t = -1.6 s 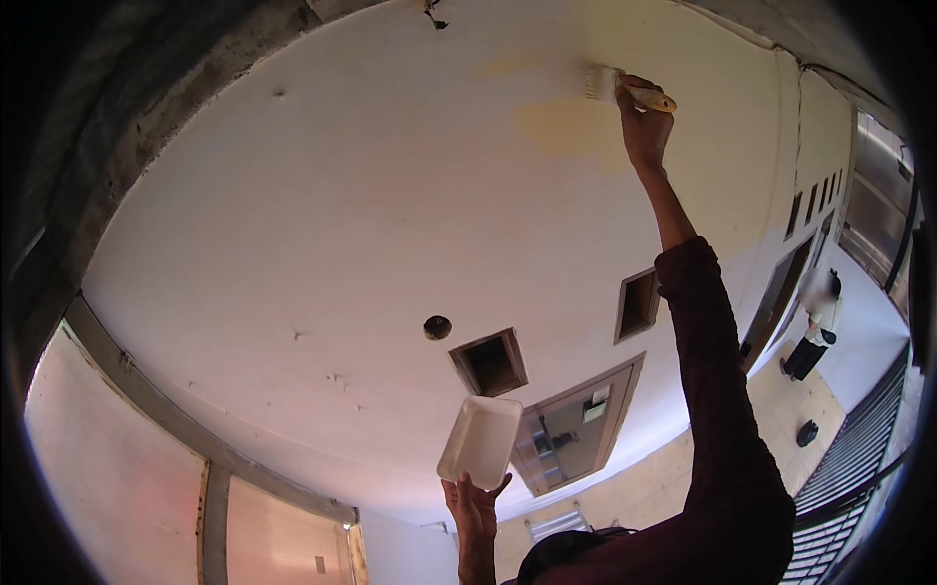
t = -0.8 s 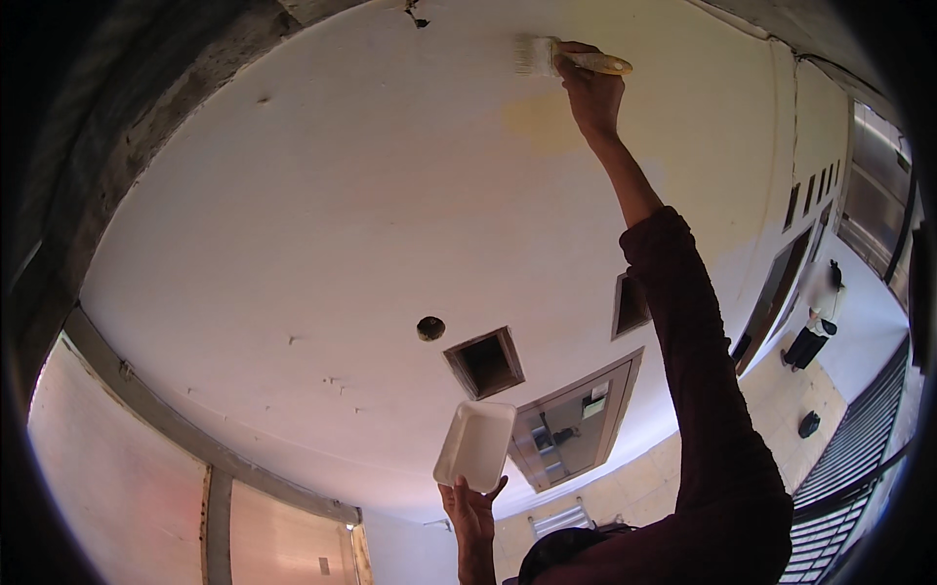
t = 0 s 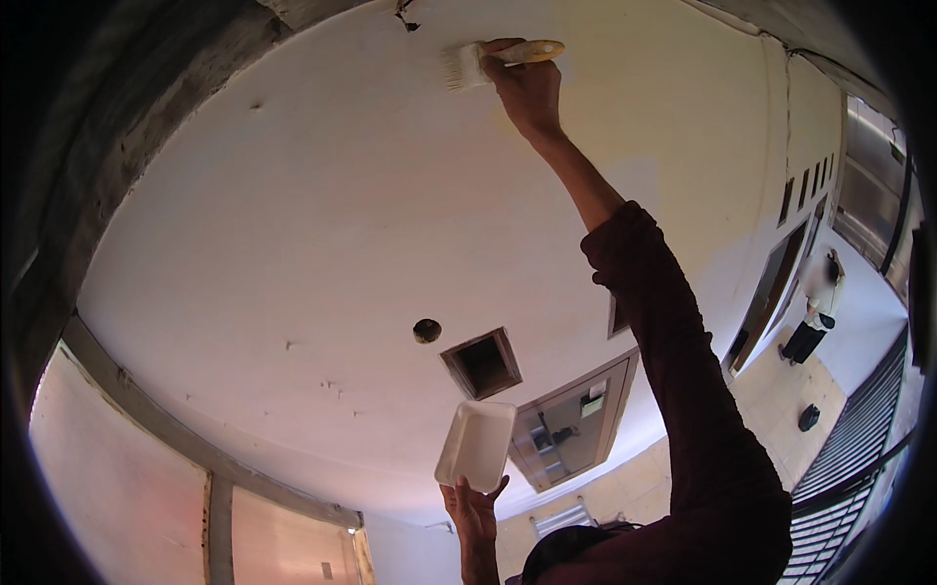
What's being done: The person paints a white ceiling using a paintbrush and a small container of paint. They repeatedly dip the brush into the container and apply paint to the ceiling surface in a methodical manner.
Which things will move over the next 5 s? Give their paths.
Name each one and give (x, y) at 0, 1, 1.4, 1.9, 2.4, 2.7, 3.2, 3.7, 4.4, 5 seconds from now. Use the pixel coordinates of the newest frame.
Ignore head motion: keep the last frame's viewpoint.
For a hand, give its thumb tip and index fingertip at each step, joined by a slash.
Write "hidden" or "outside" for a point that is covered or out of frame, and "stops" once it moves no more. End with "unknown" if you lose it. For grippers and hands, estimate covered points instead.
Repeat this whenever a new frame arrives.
paintbrush with yellow handle: (501, 60) (565, 61) (514, 30) (578, 72) (480, 129) (481, 362) (502, 376) (541, 365) (625, 140) (513, 183)
white rectangular paint tray: (476, 446) (477, 447) (480, 444) (481, 449) (485, 439) (486, 430) (485, 426) (481, 423) (472, 444) (472, 445)
left hand: (460, 477)/(450, 461) (461, 477)/(453, 459) (463, 476)/(455, 457) (465, 479)/(457, 460) (468, 470)/(462, 450) (472, 457)/(463, 438) (473, 457)/(466, 437) (465, 455)/(458, 434) (458, 477)/(449, 458) (458, 478)/(450, 459)
right hand: (484, 61)/(486, 54) (553, 61)/(551, 53) (508, 35)/(503, 22) (568, 71)/(566, 63) (458, 142)/(452, 130) (476, 377)/(474, 367) (500, 391)/(496, 383) (550, 357)/(539, 354) (614, 137)/(618, 127) (505, 183)/(503, 171)

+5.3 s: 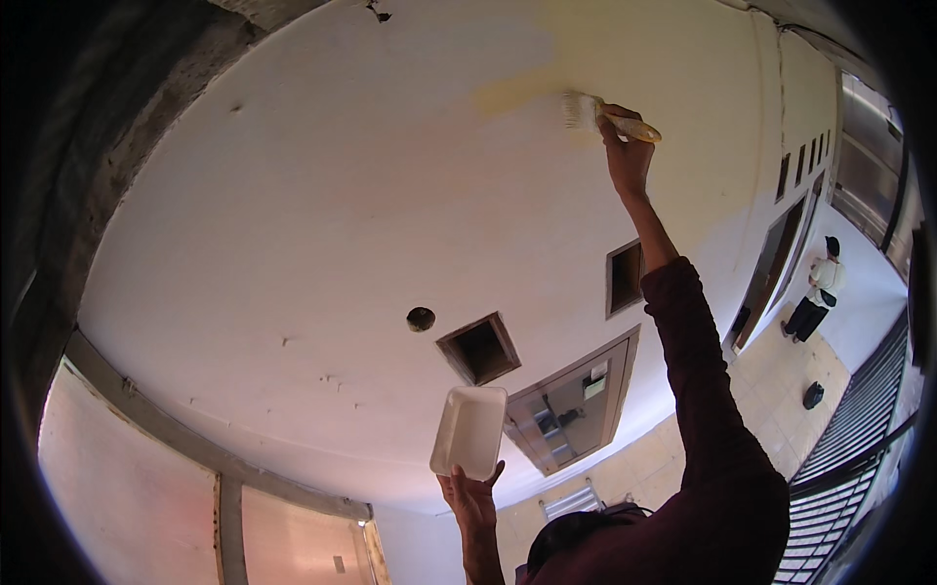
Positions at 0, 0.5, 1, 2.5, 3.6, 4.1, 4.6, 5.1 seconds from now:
paintbrush with yellow handle: (611, 118) (467, 142) (609, 86) (501, 116) (597, 132) (499, 203) (638, 137) (565, 179)
right hand: (602, 119)/(605, 110) (460, 148)/(454, 139) (595, 87)/(597, 77) (486, 114)/(485, 104) (589, 133)/(590, 124) (492, 203)/(489, 196) (632, 140)/(632, 133) (554, 182)/(554, 175)

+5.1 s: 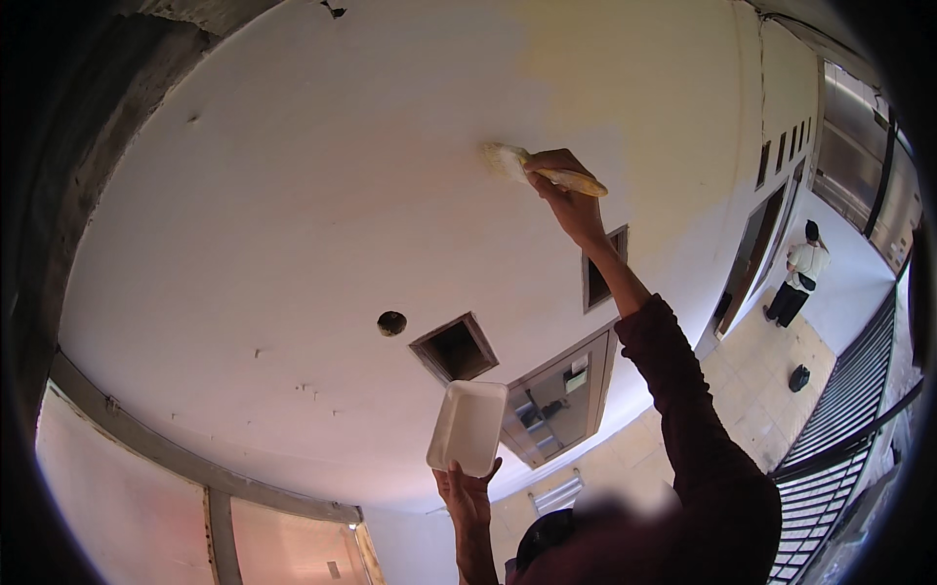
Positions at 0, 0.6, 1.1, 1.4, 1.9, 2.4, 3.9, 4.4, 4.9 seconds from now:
paintbrush with yellow handle: (543, 170) (571, 150) (560, 159) (430, 271) (616, 426) (613, 442) (509, 414) (540, 402) (535, 406)
white rectangular paint tray: (467, 427) (471, 431) (469, 436) (471, 436) (487, 462) (506, 470) (489, 447) (480, 440) (475, 444)
left hand: (452, 462)/(444, 441) (454, 464)/(448, 443) (456, 469)/(447, 449) (459, 468)/(451, 448) (475, 496)/(465, 477) (489, 503)/(483, 484) (483, 477)/(473, 459) (471, 472)/(463, 453) (469, 475)/(459, 455)
right hand: (532, 173)/(532, 166) (565, 154)/(562, 147) (551, 162)/(550, 152) (419, 276)/(412, 265) (616, 421)/(617, 415) (610, 438)/(610, 432) (500, 422)/(502, 409) (538, 399)/(533, 397) (540, 400)/(533, 396)

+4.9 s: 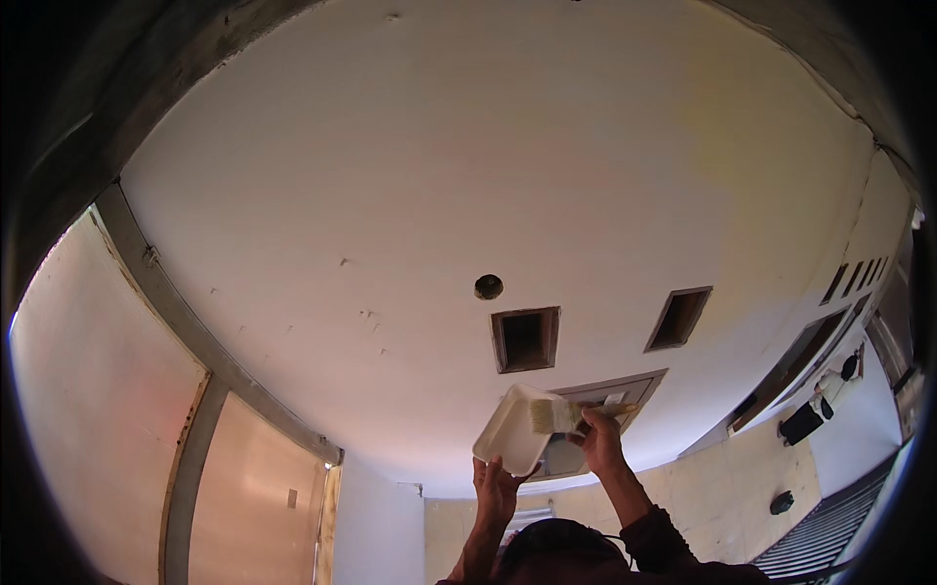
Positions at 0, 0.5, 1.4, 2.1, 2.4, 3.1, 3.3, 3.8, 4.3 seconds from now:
paintbrush with yellow handle: (581, 414) (586, 396) (754, 207) (697, 204) (762, 205) (714, 216) (762, 220) (691, 220) (772, 189)
white rectangular paint tray: (514, 430) (514, 418) (489, 437) (488, 440) (486, 443) (490, 439) (489, 440) (495, 439) (498, 439)
left hand: (498, 456)/(493, 436) (495, 444)/(492, 424) (463, 466)/(471, 447) (466, 469)/(464, 450) (464, 471)/(463, 453) (461, 469)/(470, 449) (460, 469)/(468, 449) (470, 466)/(475, 447) (474, 468)/(478, 448)
right hand: (588, 410)/(582, 405) (597, 393)/(587, 386) (753, 203)/(754, 200) (685, 202)/(691, 191) (758, 201)/(763, 195) (707, 215)/(710, 205) (758, 217)/(761, 211) (683, 217)/(686, 205) (762, 182)/(767, 177)

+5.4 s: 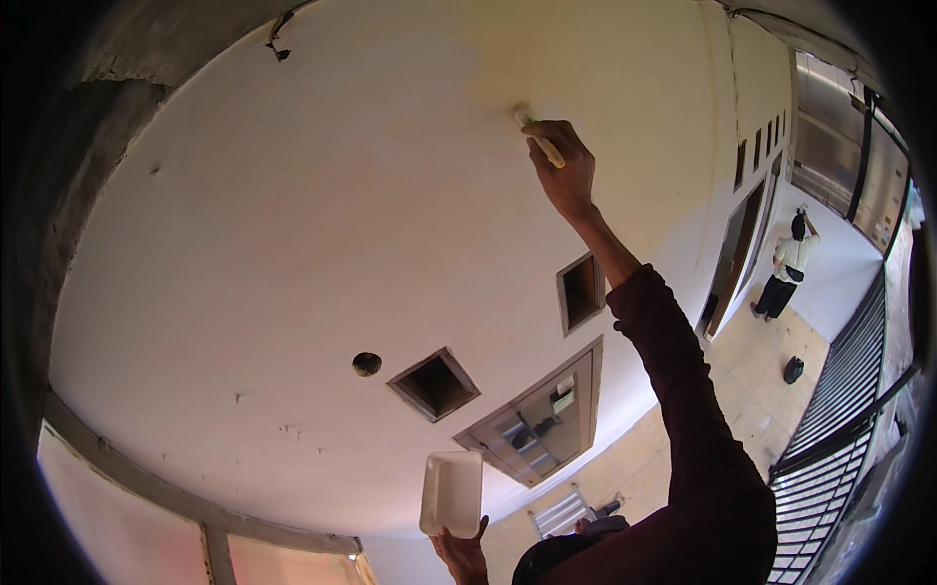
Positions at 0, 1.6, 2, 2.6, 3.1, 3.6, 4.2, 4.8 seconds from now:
paintbrush with yellow handle: (539, 136) (603, 114) (552, 144) (547, 186) (625, 150) (513, 214) (614, 159) (472, 420)
white rectangular paint tray: (451, 493) (447, 495) (446, 497) (449, 498) (448, 500) (451, 497) (454, 495) (474, 469)
left hand: (438, 529)/(438, 507) (435, 531)/(431, 510) (434, 532)/(433, 510) (436, 536)/(435, 514) (435, 535)/(433, 513) (437, 532)/(437, 510) (443, 531)/(440, 510) (465, 500)/(456, 481)
right hand: (532, 141)/(529, 132) (596, 118)/(596, 110) (549, 147)/(547, 137) (537, 193)/(535, 183) (615, 148)/(618, 140) (509, 217)/(507, 209) (598, 161)/(600, 152) (469, 428)/(466, 414)

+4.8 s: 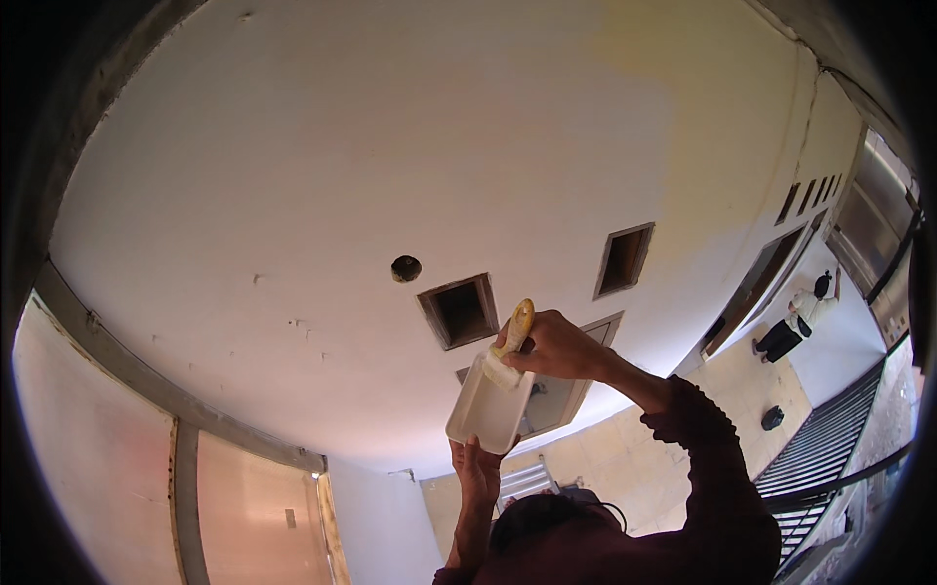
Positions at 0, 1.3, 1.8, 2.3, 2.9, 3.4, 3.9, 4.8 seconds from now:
paintbrush with yellow handle: (511, 347) (548, 321) (676, 82) (723, 82) (642, 63) (655, 61) (685, 56) (712, 91)
white rectangular paint tray: (489, 402) (480, 373) (465, 405) (452, 421) (455, 423) (455, 428) stops
left hand: (473, 433)/(465, 411) (461, 405)/(457, 382) (444, 441)/(443, 416) (432, 458)/(436, 434) (433, 457)/(436, 433) (437, 461)/(439, 437) stops
right hand: (508, 354)/(505, 340) (563, 308)/(552, 308) (670, 80)/(668, 73) (710, 75)/(712, 71) (630, 61)/(634, 53) (648, 60)/(652, 51) (674, 51)/(676, 45) (706, 87)/(710, 82)

